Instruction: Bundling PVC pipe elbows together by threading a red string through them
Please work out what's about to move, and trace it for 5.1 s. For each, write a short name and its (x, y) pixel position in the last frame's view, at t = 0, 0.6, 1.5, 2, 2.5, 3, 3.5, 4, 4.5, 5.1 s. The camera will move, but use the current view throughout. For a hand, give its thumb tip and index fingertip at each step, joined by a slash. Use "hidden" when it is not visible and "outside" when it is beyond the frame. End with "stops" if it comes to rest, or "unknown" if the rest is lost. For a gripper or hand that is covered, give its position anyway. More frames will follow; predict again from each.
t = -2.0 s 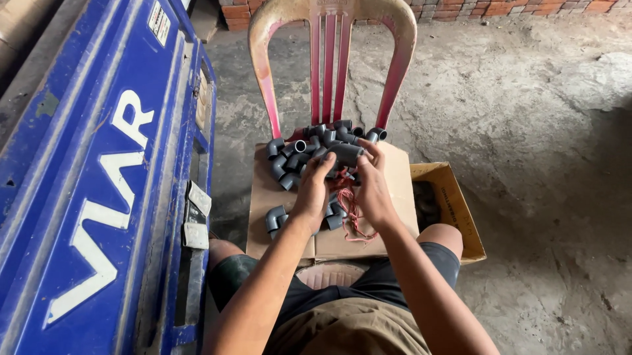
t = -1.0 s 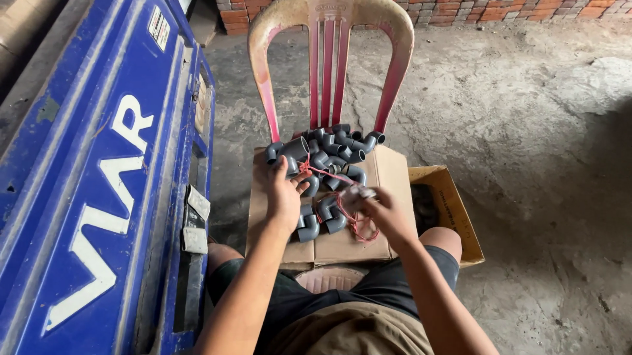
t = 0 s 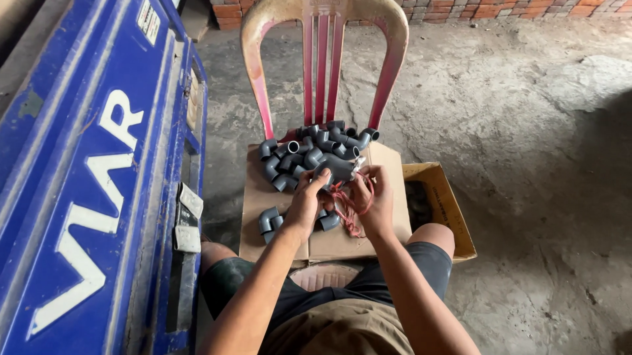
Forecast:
gray PVC elbow with string knot: (335, 169) (333, 167) (315, 167) (327, 180) (317, 172) (342, 176) (351, 176) (318, 152) (272, 171) (217, 190)
red string: (348, 207) (343, 206) (349, 212) (333, 229) (340, 218) (339, 225) (342, 221) (335, 172) (331, 214) (337, 228)
crumpled whitish plastic wad: (358, 166) (350, 169) (337, 174) (345, 199) (398, 176) (372, 179) (347, 182) (325, 185) (361, 194) (364, 199)
left hand: (328, 170)/(324, 176) (324, 159)/(324, 169) (300, 162)/(309, 174) (314, 174)/(327, 181) (305, 171)/(304, 180) (333, 169)/(330, 177) (340, 171)/(337, 178) (315, 155)/(323, 163) (269, 169)/(273, 176) (200, 194)/(218, 197)
right hand: (355, 174)/(359, 175) (353, 186)/(349, 172) (376, 191)/(372, 193) (357, 191)/(352, 187) (398, 180)/(409, 171) (352, 192)/(348, 187) (373, 176)/(371, 166) (319, 197)/(328, 185) (367, 197)/(370, 189) (363, 233)/(364, 231)

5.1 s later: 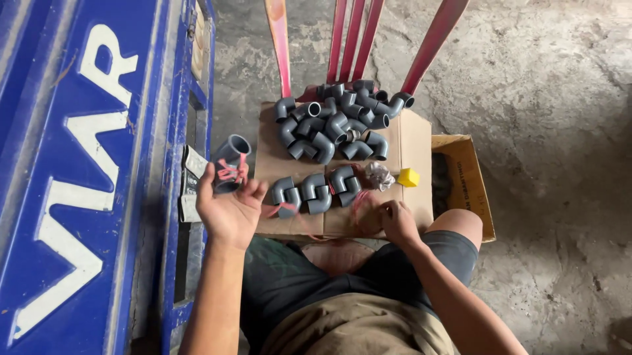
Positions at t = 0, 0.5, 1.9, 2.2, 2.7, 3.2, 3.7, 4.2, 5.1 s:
gray PVC elbow with string knot: (229, 161) (256, 168) (350, 175) (257, 129) (285, 161) (309, 165) (310, 171) stops
red string: (359, 208) (356, 228) (377, 212) (380, 227) (454, 229) (525, 230) (434, 221) (382, 229) (281, 223)
small yellow block: (409, 177) (418, 177) (378, 165) stops
left hand: (209, 166)/(230, 169) (238, 162)/(270, 172) (338, 176)/(359, 181) (246, 135)/(267, 121) (278, 156)/(285, 158) (308, 161)/(300, 169) (298, 163)/(295, 169) (364, 234)/(372, 204) (361, 216)/(364, 188)
right hand: (382, 210)/(383, 208) (404, 180)/(417, 171) (352, 246)/(347, 219) (488, 248)/(481, 264) unknown

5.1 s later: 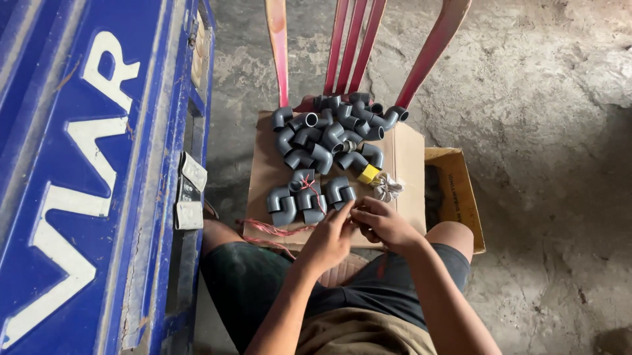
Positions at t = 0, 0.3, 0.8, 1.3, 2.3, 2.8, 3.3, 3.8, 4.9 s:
red string: (273, 233) (320, 227) (310, 241) (309, 240) (278, 250) (282, 254) (277, 249) (373, 205) (373, 224)
gray PVC elbow: (347, 195) (347, 195) (346, 200) (355, 201) (366, 215) (362, 202) (365, 216) (333, 203) (348, 187)
left hand: (353, 226)/(356, 198) (312, 220)/(310, 209) (303, 227)/(308, 223) (305, 231)/(311, 228) (366, 230)/(363, 229) (348, 207)/(358, 206) (356, 222)/(362, 237) (322, 213)/(334, 222) (336, 193)/(340, 203)
right hand: (353, 211)/(351, 213) (357, 212)/(355, 214) (341, 204)/(365, 194) (342, 214)/(360, 206) (379, 228)/(383, 187) (380, 223)/(377, 206) (382, 218)/(373, 221) (455, 210)/(452, 207) (406, 218)/(433, 189)

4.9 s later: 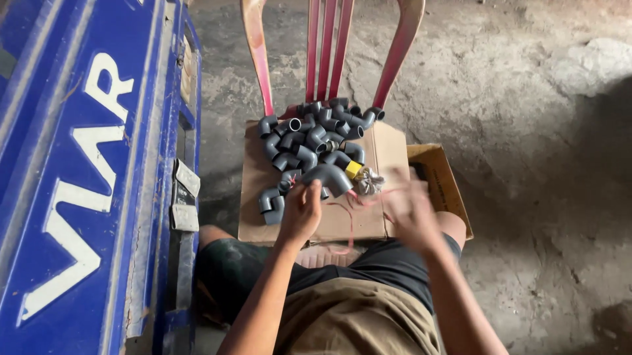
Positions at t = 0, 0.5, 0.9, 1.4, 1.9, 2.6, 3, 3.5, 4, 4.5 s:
gray PVC elbow with string knot: (288, 180) (288, 180) (288, 180) (288, 180) (288, 180) (288, 180) (304, 192) (320, 204) (334, 214) (339, 211)
red string: (354, 209) (380, 196) (386, 212) (389, 208) (369, 215) (382, 211) (374, 215) (379, 214) (378, 215) (383, 209)
gray PVC elbow: (327, 177) (294, 171) (307, 162) (313, 166) (314, 158) (306, 164) (301, 165) (321, 173) (324, 173) (324, 179)
left hand: (317, 184)/(323, 194) (288, 176)/(296, 188) (302, 170)/(307, 185) (304, 167)/(306, 180) (298, 157)/(302, 155) (292, 162)/(294, 177) (281, 162)/(292, 183) (303, 177)/(311, 186) (310, 181)/(314, 183) (305, 183)/(318, 195)
right hand: (382, 201)/(402, 172) (431, 174)/(424, 175) (346, 181)/(341, 194) (326, 178)/(323, 177) (323, 143)/(320, 155) (390, 150)/(384, 158) (371, 199)/(369, 202) (324, 236)/(326, 235) (322, 234)/(323, 236) (336, 226)/(349, 230)

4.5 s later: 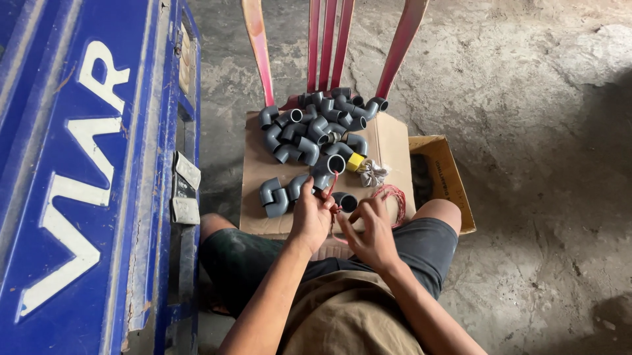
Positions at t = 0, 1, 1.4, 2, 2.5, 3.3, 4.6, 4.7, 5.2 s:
gray PVC elbow with string knot: (344, 202) (347, 234) (359, 238) (345, 222) (321, 236) hidden (285, 198) stops
red string: (388, 200) (388, 201) (386, 202) (386, 198) (377, 203) (361, 217) (391, 218) (391, 220) (327, 179)
gray PVC elbow: (328, 169) (336, 181) (339, 190) (346, 182) (334, 187) (290, 165) (289, 156) (290, 156) (308, 161)
left hand: (308, 173)/(322, 186) (319, 183)/(330, 193) (326, 196)/(341, 201) (330, 186)/(337, 188) (316, 184)/(324, 188) (272, 166)/(275, 171) (269, 158)/(276, 163) (271, 159)/(277, 163) (288, 168)/(295, 169)
right hand: (340, 217)/(353, 221) (334, 232)/(345, 227) (335, 247)/(349, 242) (363, 209)/(353, 211) (388, 197)/(384, 207) (478, 177)/(431, 173) (356, 249)/(361, 245) (358, 250)/(363, 246) (332, 197)/(327, 190)

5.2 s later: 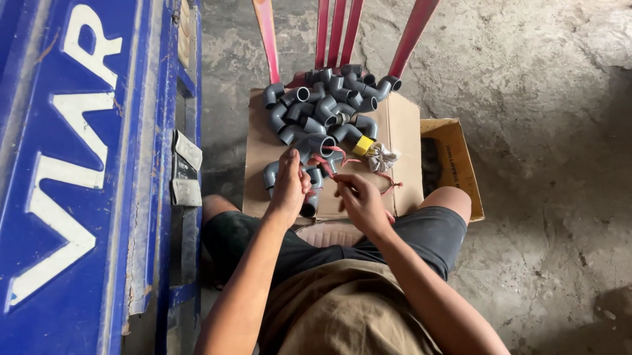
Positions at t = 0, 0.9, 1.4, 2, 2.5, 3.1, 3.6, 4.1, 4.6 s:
gray PVC elbow with string knot: (309, 204) (309, 204) (309, 204) (309, 204) (309, 204) (306, 186) (314, 205) stops
red string: (334, 166) (339, 203) (359, 193) (349, 173) (423, 159) (373, 206) (332, 191) (339, 196) (342, 196)
gray PVC elbow: (314, 145) (325, 156) (319, 153) (314, 152) (302, 152) (299, 147) (318, 149) (327, 156) (324, 158)
left hand: (294, 152)/(301, 153) (304, 155)/(305, 150) (301, 152)/(302, 149) (295, 154)/(301, 153) (283, 158)/(292, 160) (278, 154)/(285, 154) (297, 151)/(302, 148) (303, 157)/(308, 154) (301, 159)/(306, 157)
right hand: (339, 185)/(333, 176) (304, 180)/(301, 179) (314, 183)/(319, 187) (406, 148)/(388, 149) (613, 146)/(609, 147) (530, 155)/(519, 157) (352, 173)/(342, 174) (364, 157)/(377, 155) (396, 160)/(380, 136)

